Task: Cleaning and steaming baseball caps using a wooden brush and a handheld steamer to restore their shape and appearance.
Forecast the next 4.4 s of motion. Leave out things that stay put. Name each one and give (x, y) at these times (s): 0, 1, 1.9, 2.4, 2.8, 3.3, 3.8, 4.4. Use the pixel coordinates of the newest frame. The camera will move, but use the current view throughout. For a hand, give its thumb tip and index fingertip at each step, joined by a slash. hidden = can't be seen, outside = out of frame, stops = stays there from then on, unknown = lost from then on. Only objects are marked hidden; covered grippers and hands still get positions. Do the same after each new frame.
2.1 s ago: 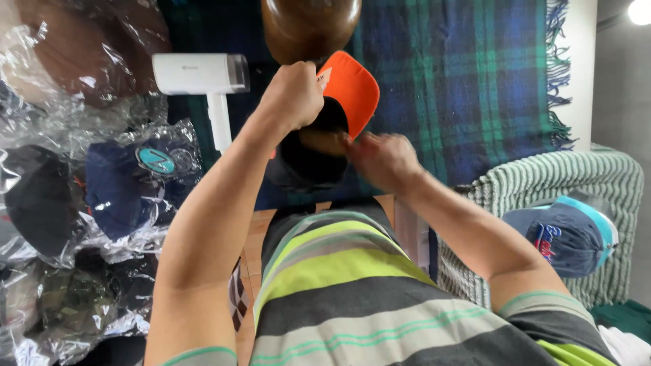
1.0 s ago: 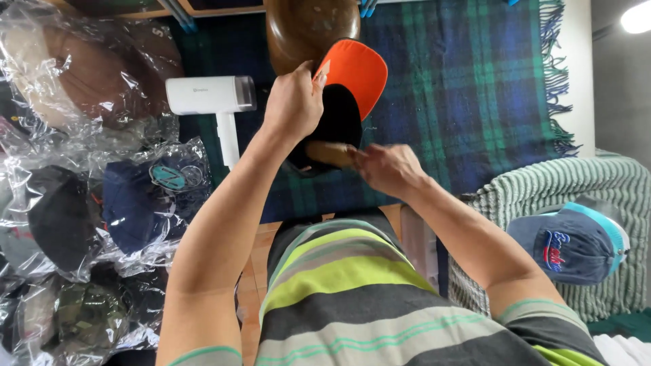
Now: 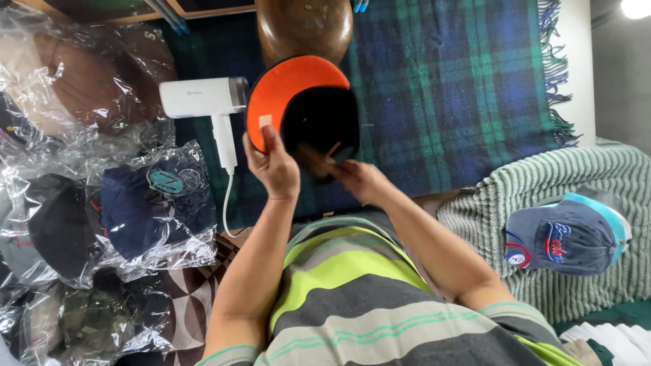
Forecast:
black baseball cap with orange underbrim: (305, 115) (326, 136) (321, 143) (324, 127) (319, 136) (322, 127) (295, 127) (308, 122)
wooden brush: (321, 164) (316, 147) (340, 135) (318, 147) (325, 149) (341, 139) (351, 108) (354, 54)
left hand: (274, 131)/(272, 124) (309, 186)/(296, 169) (310, 188)/(298, 174) (307, 185)/(299, 170) (294, 183)/(288, 168) (283, 180)/(281, 163) (258, 143)/(251, 122) (297, 144)/(285, 132)
right hand: (339, 165)/(337, 165) (339, 166)/(335, 156) (345, 156)/(347, 151) (336, 162)/(332, 153) (344, 163)/(341, 157) (345, 160)/(343, 149) (352, 136)/(364, 126) (340, 93)/(353, 91)

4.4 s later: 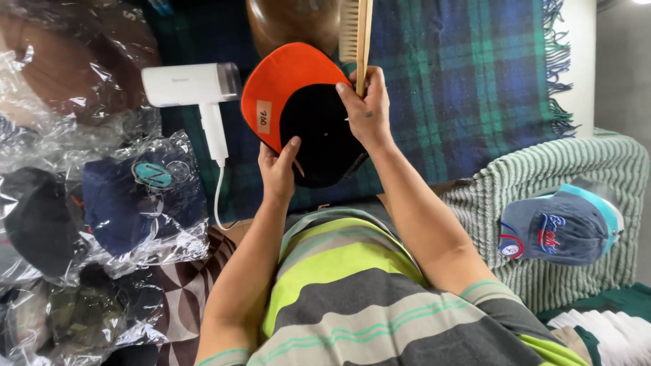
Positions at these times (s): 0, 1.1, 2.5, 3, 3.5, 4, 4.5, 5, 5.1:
black baseball cap with orange underbrim: (307, 115) (314, 105) (302, 119) (319, 155) (315, 149) (309, 152) (298, 130) (312, 128) (313, 125)
wooden brush: (358, 43) (301, 139) (370, 118) (313, 110) (331, 113) (375, 87) (382, 118) (380, 106) (380, 106)
left hand: (296, 138)/(283, 124) (280, 125)/(273, 111) (274, 134)/(255, 113) (300, 159)/(288, 141) (292, 156)/(281, 138) (273, 160)/(262, 146) (264, 155)/(257, 141) (276, 186)/(272, 155) (272, 166)/(255, 133)
right hand: (342, 84)/(356, 82) (324, 160)/(318, 150) (383, 143)/(387, 116) (340, 128)/(332, 109) (348, 133)/(341, 117) (380, 115)/(390, 96) (378, 119)/(387, 117) (361, 94)/(358, 80) (363, 94)/(361, 79)

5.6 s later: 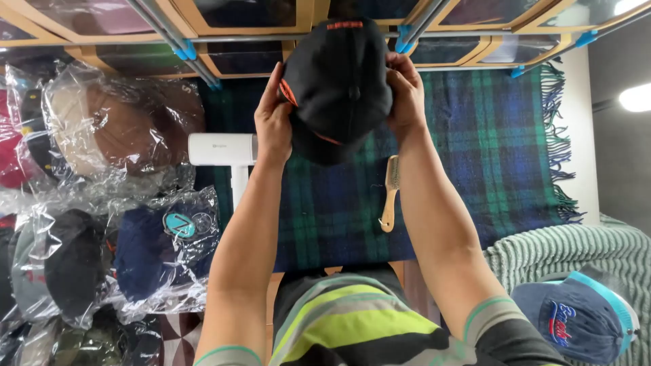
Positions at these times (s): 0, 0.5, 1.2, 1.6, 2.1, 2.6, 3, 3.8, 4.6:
black baseball cap with orange underbrim: (338, 89) (328, 95) (330, 200) (329, 197) (328, 199) (326, 196) (323, 189) (326, 203) (327, 194)
left hand: (290, 105)/(275, 69) (281, 93)/(290, 81) (278, 197)/(280, 182) (281, 203)/(280, 189) (297, 158)/(304, 143) (277, 153)/(291, 150) (296, 222)/(291, 214) (320, 160)/(316, 140) (291, 211)/(270, 190)
right hand: (382, 73)/(384, 62) (370, 74)/(358, 83) (386, 164)/(370, 162) (376, 194)/(371, 189) (345, 148)/(333, 141) (363, 140)/(350, 138) (360, 219)/(364, 203) (329, 159)/(328, 140) (380, 203)/(400, 194)

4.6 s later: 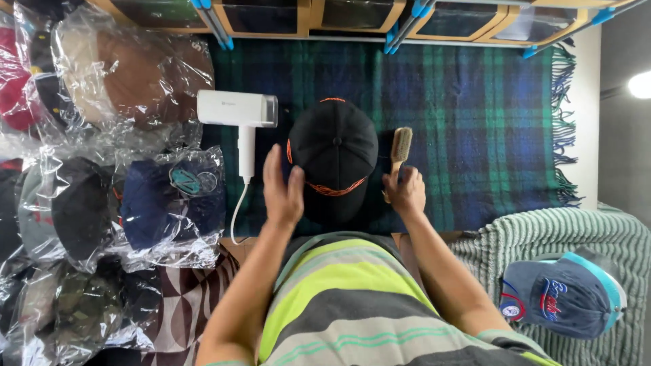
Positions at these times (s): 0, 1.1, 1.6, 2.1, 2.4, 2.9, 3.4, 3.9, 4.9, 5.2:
wooden brush: (399, 158) (368, 102) (355, 107) (382, 113) (400, 125) (395, 155) (394, 167) (379, 104) (376, 157) (413, 155)
left hand: (297, 169)/(278, 147) (351, 190)/(335, 164) stops
right hand: (384, 175)/(404, 169) (390, 125)/(384, 114) (382, 134)/(378, 124) (400, 137)/(395, 126) (400, 163)/(398, 146) (394, 185)/(397, 170) (391, 199)/(395, 176) (388, 135)/(386, 119) (391, 195)/(396, 175) (399, 186)/(409, 168)

